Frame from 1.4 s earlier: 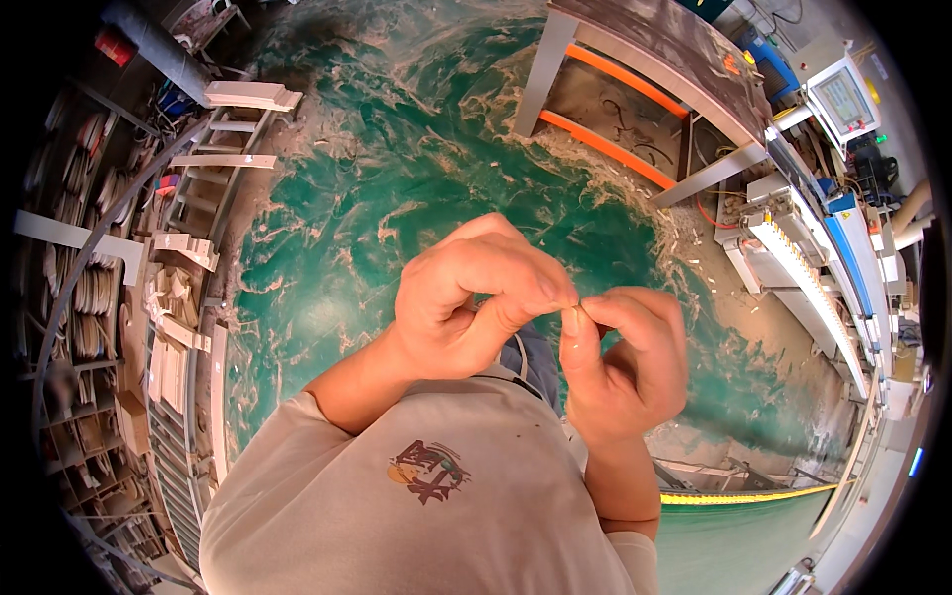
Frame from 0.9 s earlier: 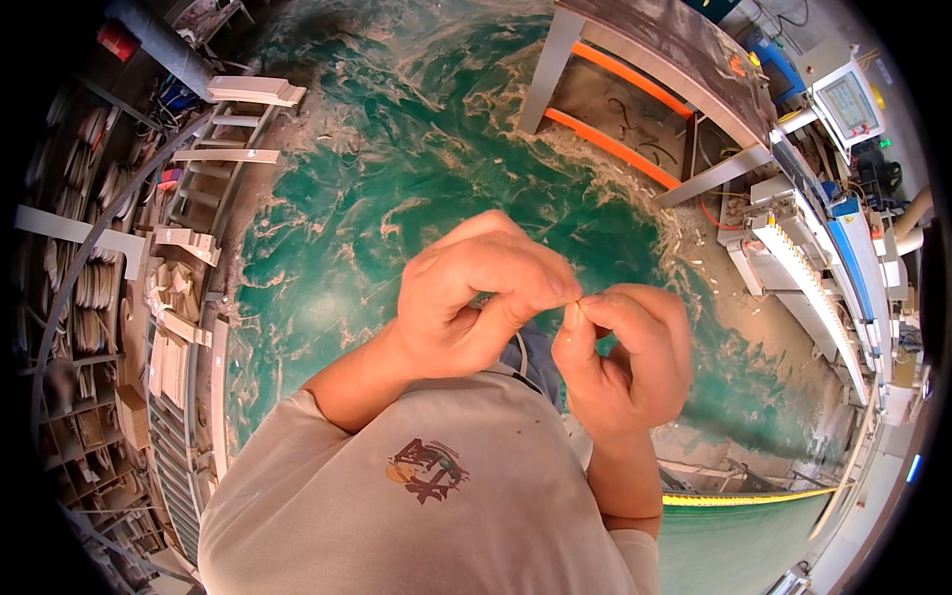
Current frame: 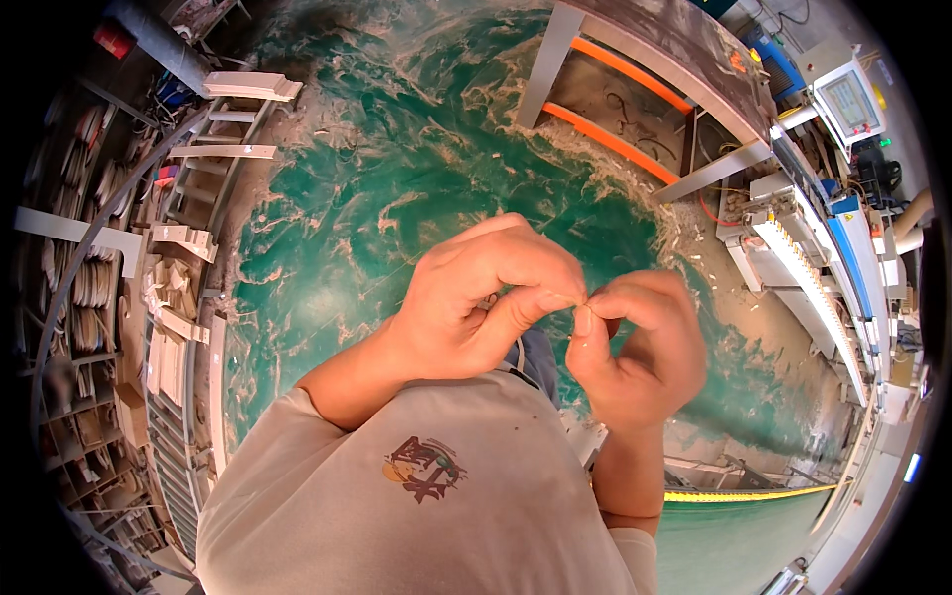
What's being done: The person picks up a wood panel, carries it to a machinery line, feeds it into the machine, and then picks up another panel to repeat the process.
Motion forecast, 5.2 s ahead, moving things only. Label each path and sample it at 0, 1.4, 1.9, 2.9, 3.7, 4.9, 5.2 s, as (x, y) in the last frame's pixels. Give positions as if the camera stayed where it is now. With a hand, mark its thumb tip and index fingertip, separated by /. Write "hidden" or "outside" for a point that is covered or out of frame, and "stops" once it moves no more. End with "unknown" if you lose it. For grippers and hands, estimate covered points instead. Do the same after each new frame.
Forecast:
left hand: (566, 300)/(560, 285) (570, 302)/(552, 262) (575, 301)/(566, 291) (570, 294)/(547, 257) (566, 276)/(544, 254) (568, 294)/(553, 266) (568, 277)/(553, 261)

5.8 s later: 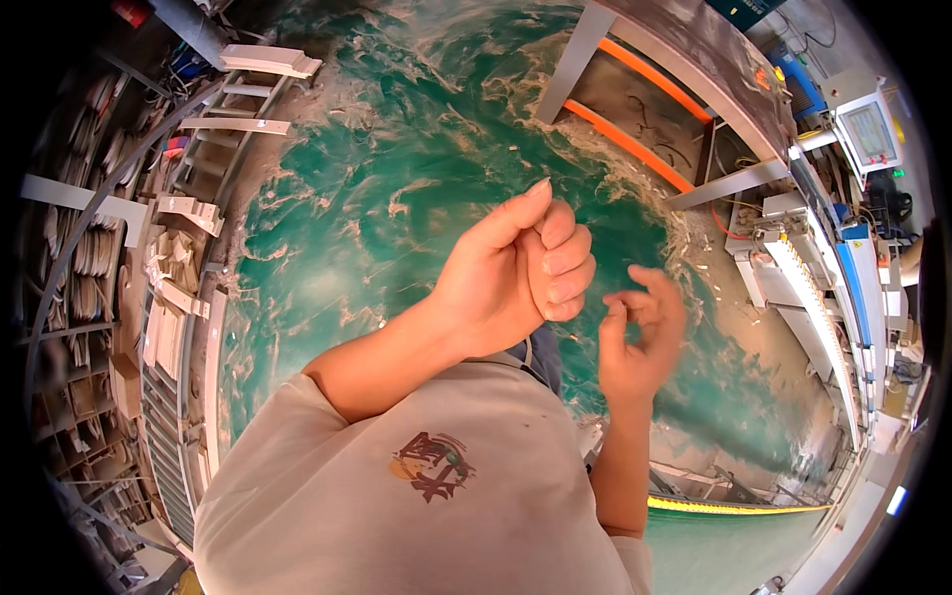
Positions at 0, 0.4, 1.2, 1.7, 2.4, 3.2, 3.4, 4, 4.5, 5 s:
left hand: (533, 178)/(537, 243) (525, 180)/(520, 244) (560, 315)/(611, 199) (570, 319)/(609, 210) (568, 348)/(605, 236) (546, 345)/(574, 234) (550, 344)/(570, 236) (545, 322)/(568, 229) (570, 313)/(555, 250) (604, 299)/(604, 241)
right hand: (619, 294)/(632, 299) (632, 369)/(634, 371) (618, 452)/(614, 454) (618, 451)/(615, 453) (618, 452)/(615, 453) (618, 451)/(614, 453) (618, 451)/(614, 453) (615, 458)/(614, 458) (623, 461)/(624, 461) (624, 461)/(624, 461)

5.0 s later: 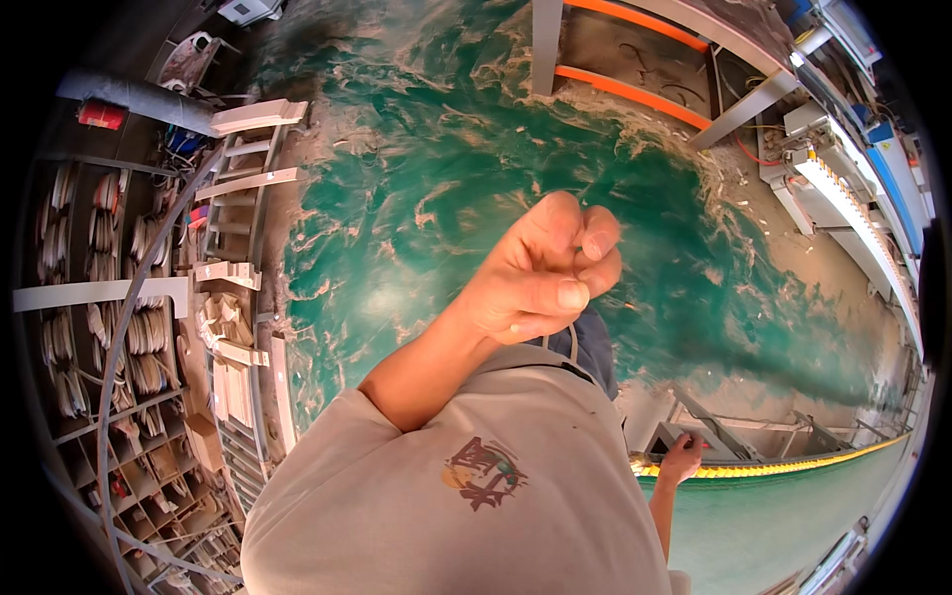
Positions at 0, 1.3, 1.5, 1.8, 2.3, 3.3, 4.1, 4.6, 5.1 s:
left hand: (576, 302)/(558, 237) (604, 355)/(586, 357) (616, 373)/(582, 375) (608, 374)/(580, 386) (601, 357)/(569, 397) (559, 313)/(535, 241) (539, 268)/(551, 259) (582, 225)/(586, 229) (636, 254)/(641, 260)
right hand: (689, 433)/(690, 432) (619, 367)/(624, 346) (617, 369)/(624, 345) (616, 371)/(620, 344) (611, 371)/(616, 346) (584, 336)/(575, 318) (668, 441)/(669, 440) (677, 438)/(674, 441) (718, 440)/(735, 446)

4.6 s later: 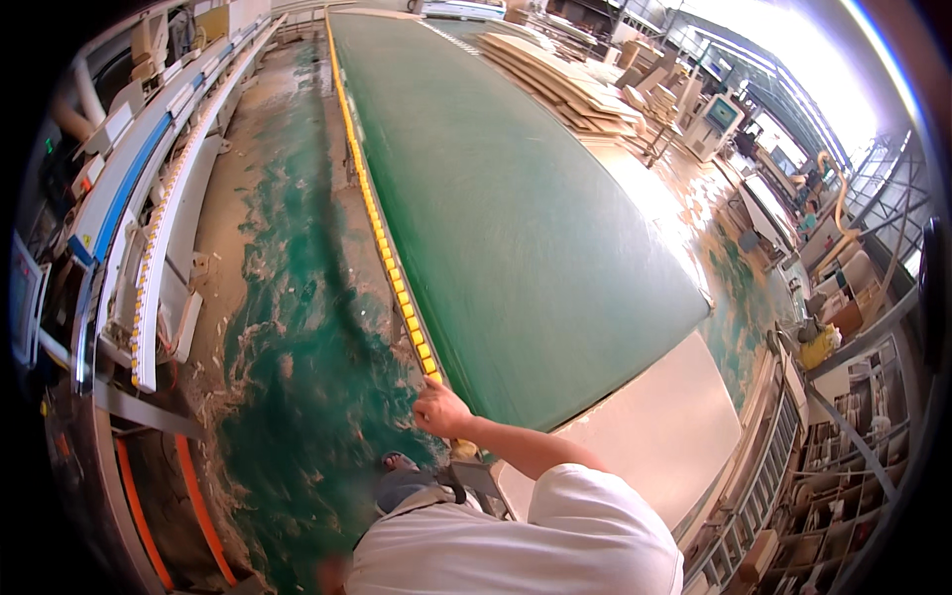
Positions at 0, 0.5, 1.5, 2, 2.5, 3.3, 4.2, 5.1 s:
left hand: (337, 558)/(336, 550) (322, 514)/(322, 503) (322, 555)/(321, 543) (393, 578)/(387, 564) outside/(402, 588) outside (534, 552)/(508, 556) outside
right hand: (419, 416)/(424, 414) (393, 371)/(386, 344) (470, 513)/(485, 486) (518, 531)/(529, 508) (541, 537)/(550, 517) (559, 593)/(567, 573) (737, 471)/(737, 476) (651, 423)/(657, 403)

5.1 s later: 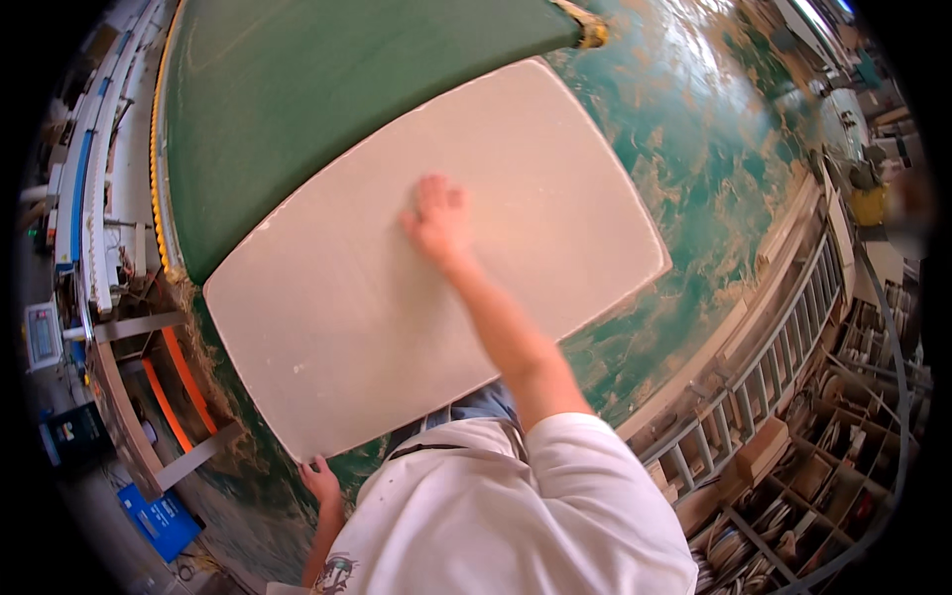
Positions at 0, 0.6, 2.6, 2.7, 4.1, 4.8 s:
left hand: (321, 459)/(304, 461) (364, 365)/(316, 345) (324, 393)/(289, 386) (316, 403)/(282, 398) (302, 407)/(279, 403) (304, 408)/(281, 403)
right hand: (404, 223)/(421, 189) (523, 284)/(534, 253) (473, 290)/(497, 231) (460, 308)/(485, 242) (447, 310)/(473, 243) (449, 311)/(477, 241)

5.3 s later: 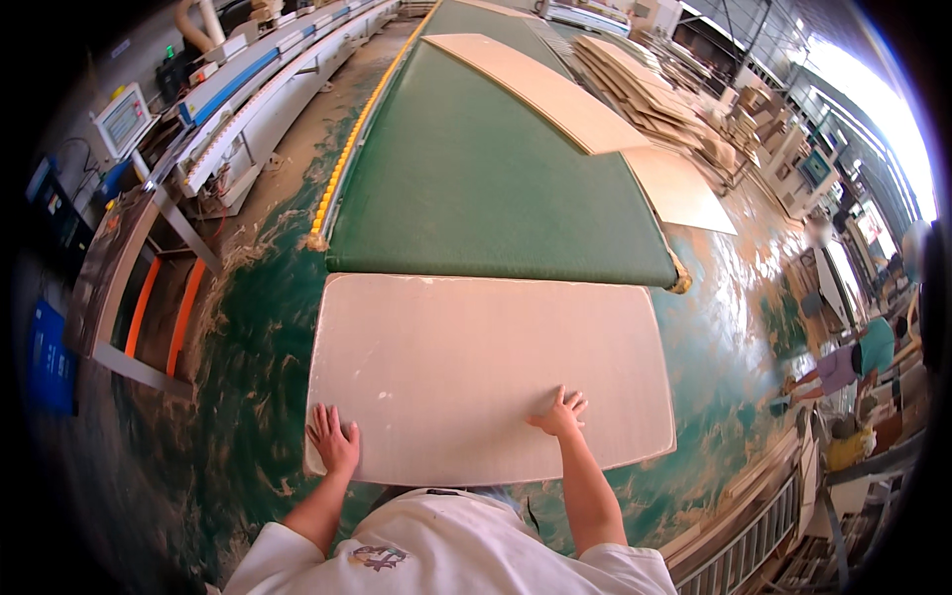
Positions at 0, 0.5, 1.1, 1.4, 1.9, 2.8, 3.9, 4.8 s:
long light wood panel: (538, 89) (538, 89) (538, 89) (538, 89) (593, 187) (264, 301) (173, 223) (164, 169)
left hand: (352, 426)/(332, 408) (353, 426)/(332, 407) (345, 431)/(328, 413) (327, 468)/(310, 456) (291, 502)/(279, 487) (371, 416)/(373, 432) (168, 287)/(178, 281) (162, 248)/(168, 242)
right hand: (526, 422)/(566, 387) (527, 423)/(565, 388) (585, 371)/(587, 370) (628, 325)/(616, 329) (651, 302)/(640, 308) (536, 470)/(526, 459) (171, 299)/(176, 297) (234, 167)/(235, 161)

